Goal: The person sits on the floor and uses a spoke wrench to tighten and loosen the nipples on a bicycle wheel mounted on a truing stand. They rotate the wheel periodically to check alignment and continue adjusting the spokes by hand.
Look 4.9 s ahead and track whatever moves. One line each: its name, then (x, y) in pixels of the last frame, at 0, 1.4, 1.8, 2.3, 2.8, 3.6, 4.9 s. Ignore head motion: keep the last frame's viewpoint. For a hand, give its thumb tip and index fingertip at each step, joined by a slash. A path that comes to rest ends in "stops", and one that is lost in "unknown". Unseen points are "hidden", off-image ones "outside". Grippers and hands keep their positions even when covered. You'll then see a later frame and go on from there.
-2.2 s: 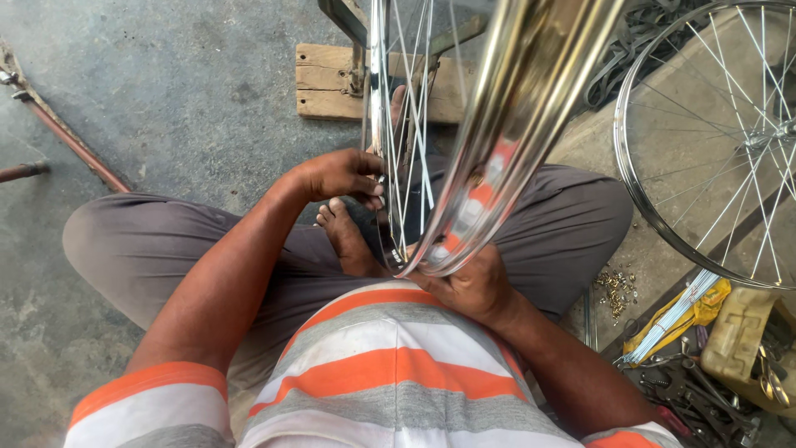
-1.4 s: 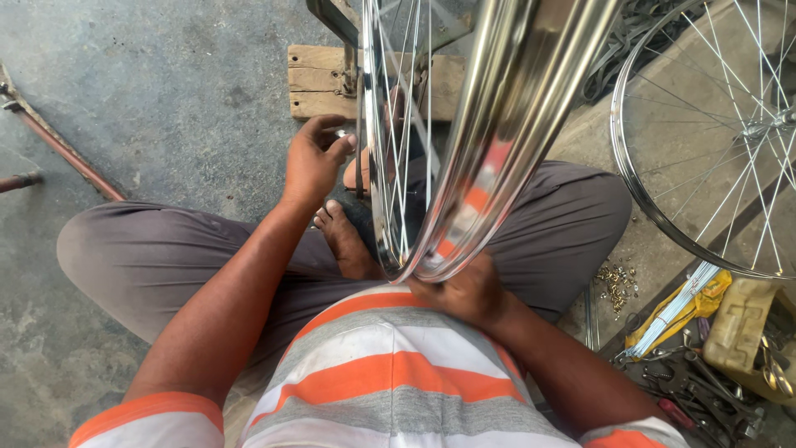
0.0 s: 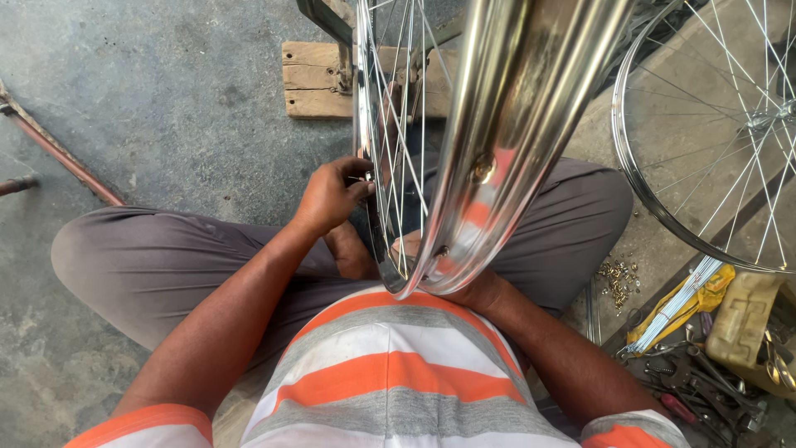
chrome spoked bicycle wheel: (463, 124) outside outside outside outside outside (462, 117)
small metal spoke wrench: (368, 178) (380, 175) (377, 177) (381, 175) (358, 144) (370, 162) (368, 177)
left hand: (370, 184)/(368, 164) (383, 180)/(399, 178) (390, 191)/(394, 172) (401, 193)/(384, 178) (367, 158)/(369, 143) (383, 170)/(373, 158) (370, 179)/(371, 165)
right hand: (401, 279)/(404, 269) (415, 243)/(416, 226) (417, 240)/(419, 223) (414, 239)/(417, 223) (411, 239)/(410, 220) (410, 237)/(410, 218) (399, 274)/(402, 260)

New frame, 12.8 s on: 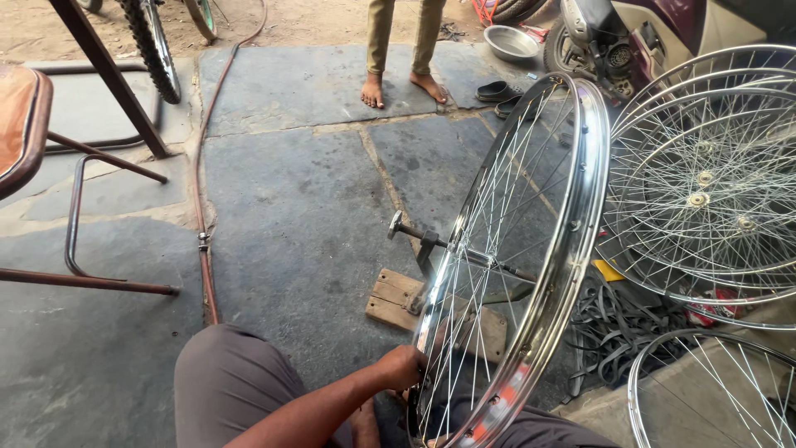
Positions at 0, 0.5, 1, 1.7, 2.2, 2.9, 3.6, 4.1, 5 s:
chrome spoked bicycle wheel: hidden hidden (504, 295) (502, 359) stops
small metal spoke wrench: hidden hidden hidden (416, 390) (406, 372) (413, 385) (412, 385) (411, 383) (398, 347)
left hand: (426, 376)/(443, 375) (441, 389)/(431, 374) (435, 396)/(442, 392) (419, 403)/(422, 386) (408, 378)/(408, 361) (417, 393)/(417, 375) (414, 396)/(416, 380) (422, 396)/(412, 381) (397, 343)/(406, 331)

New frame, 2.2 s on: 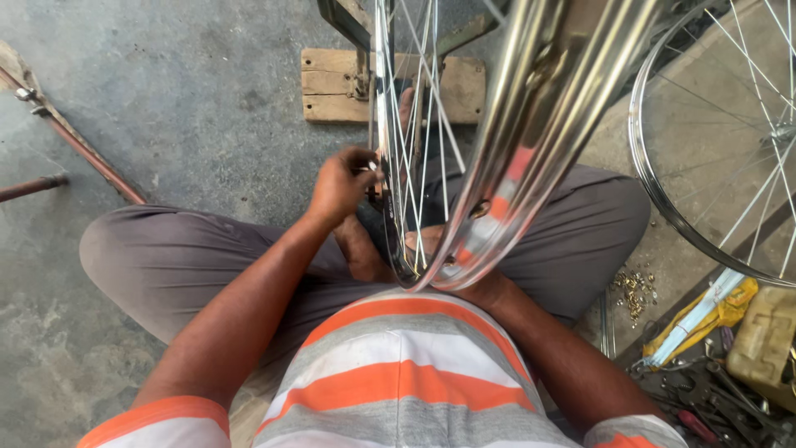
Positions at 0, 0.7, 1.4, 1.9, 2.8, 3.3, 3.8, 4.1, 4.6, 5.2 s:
chrome spoked bicycle wheel: (483, 124) (483, 123) (481, 125) (480, 126) (477, 122) (468, 128) (470, 127) (473, 127) (467, 127) (464, 125)
small metal spoke wrench: (373, 165) (385, 176) (383, 177) (382, 175) (351, 145) (374, 169) (382, 184) (384, 186) hidden hidden
left hand: (377, 172)/(371, 153) (391, 183)/(386, 165) (389, 187)/(387, 170) (398, 183)/(383, 172) (347, 140)/(355, 122) (377, 178)/(379, 157) (388, 193)/(388, 175) (387, 196)/(393, 177) (387, 193)/(391, 163) (388, 196)/(387, 185)
right hand: (413, 267)/(412, 241) (419, 276)/(418, 250) (412, 281)/(417, 255) (411, 282)/(419, 252) (418, 267)/(419, 241) (411, 277)/(418, 259) (412, 276)/(418, 249) (412, 284)/(415, 260) stops

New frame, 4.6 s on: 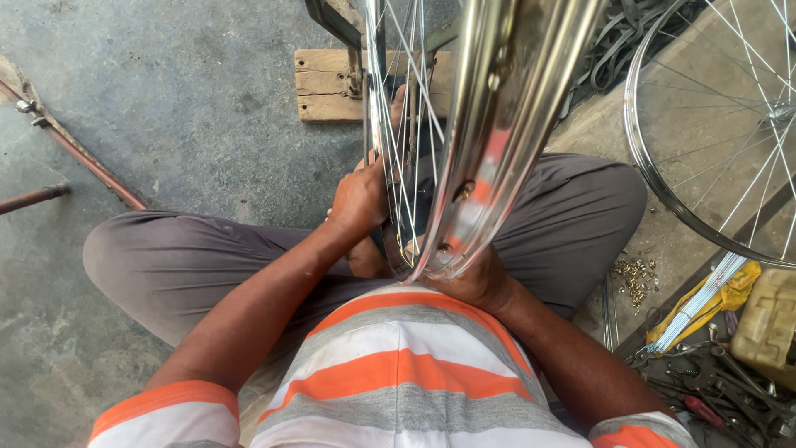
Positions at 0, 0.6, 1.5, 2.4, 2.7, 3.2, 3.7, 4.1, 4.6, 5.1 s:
small metal spoke wrench: hidden hidden (380, 188) (378, 175) (379, 183) (381, 180) (376, 170) (379, 178) (381, 179) (377, 191)
left hand: (385, 190)/(388, 161) (386, 193)/(385, 183) (390, 201)/(390, 182) (388, 180)/(379, 167) (389, 184)/(378, 171) (386, 186)/(394, 174) (377, 180)/(384, 163) (380, 183)/(378, 176) (382, 192)/(381, 175) (381, 183)/(386, 177)

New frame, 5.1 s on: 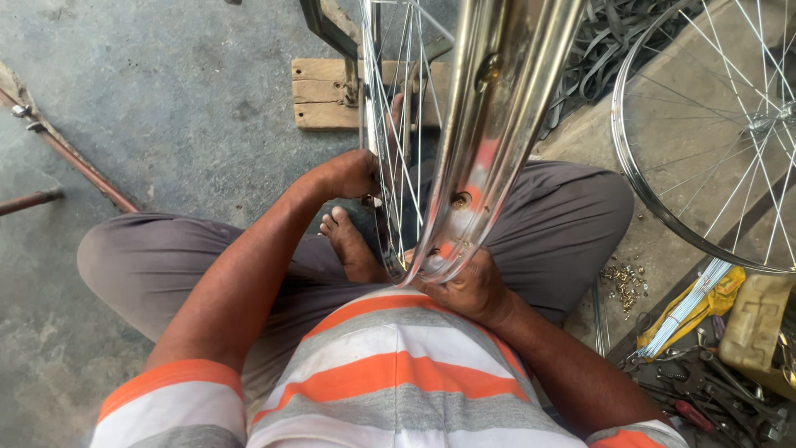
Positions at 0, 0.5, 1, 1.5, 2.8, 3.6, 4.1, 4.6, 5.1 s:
chrome spoked bicycle wheel: (454, 122) (453, 122) (448, 124) (454, 125) (450, 122) (467, 40) outside outside (450, 103)
small metal spoke wrench: (372, 198) (367, 155) (373, 177) (374, 185) (348, 155) (375, 172) (380, 170) (381, 173) (378, 177)
left hand: (377, 190)/(382, 184) (366, 158)/(368, 147) (372, 178)/(377, 172) (379, 190)/(382, 178) (353, 164)/(347, 145) (378, 181)/(376, 161) (386, 179)/(378, 166) (391, 175)/(384, 171) (379, 176)/(384, 160)
right hand: (406, 282)/(413, 261) (408, 284)/(417, 271) (404, 284)/(413, 269) (408, 292)/(415, 271) (412, 263)/(415, 251) (415, 269)/(421, 251) (417, 261)/(418, 244) (418, 259)/(419, 241) (413, 276)/(420, 260)

